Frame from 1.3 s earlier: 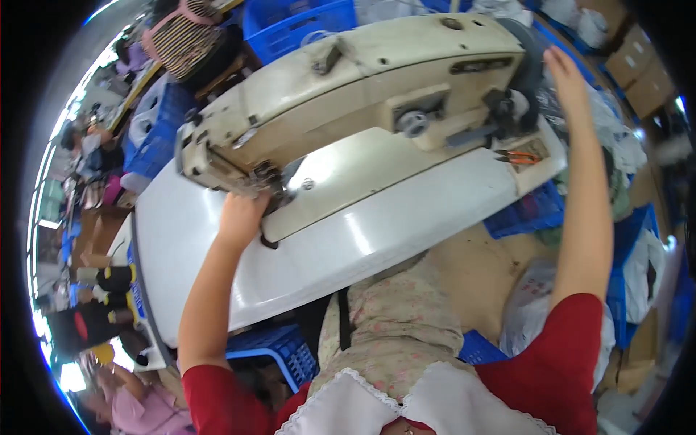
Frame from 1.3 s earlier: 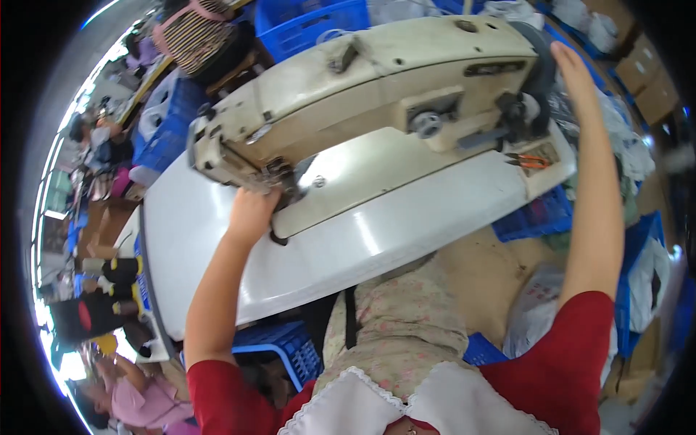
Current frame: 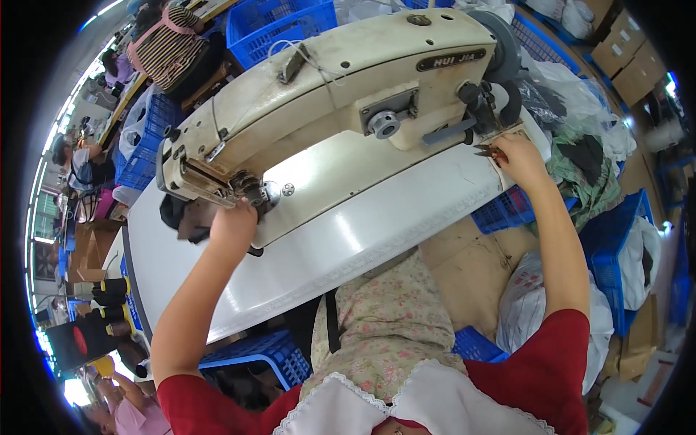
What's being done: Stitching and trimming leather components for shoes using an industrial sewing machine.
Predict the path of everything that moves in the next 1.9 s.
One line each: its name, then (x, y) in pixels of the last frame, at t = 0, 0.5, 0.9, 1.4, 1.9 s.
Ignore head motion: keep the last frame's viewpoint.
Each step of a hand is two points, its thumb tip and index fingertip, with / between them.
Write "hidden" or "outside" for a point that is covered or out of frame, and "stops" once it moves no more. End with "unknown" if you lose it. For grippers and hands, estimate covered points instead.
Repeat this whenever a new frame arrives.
orange-handled thread snips: (495, 152) (366, 250) (216, 230) (270, 227) (263, 236)
brown and black leather shoe upper: (191, 217) (211, 229) (214, 211) (216, 216) (193, 237)
left hand: (245, 216)/(244, 205) (259, 226)/(254, 200) (274, 220)/(269, 202) (262, 221)/(257, 207) (234, 260)/(227, 232)
right hand: (499, 156)/(494, 147) (366, 234)/(348, 230) (215, 231)/(223, 172) (261, 225)/(251, 205) (274, 238)/(257, 219)

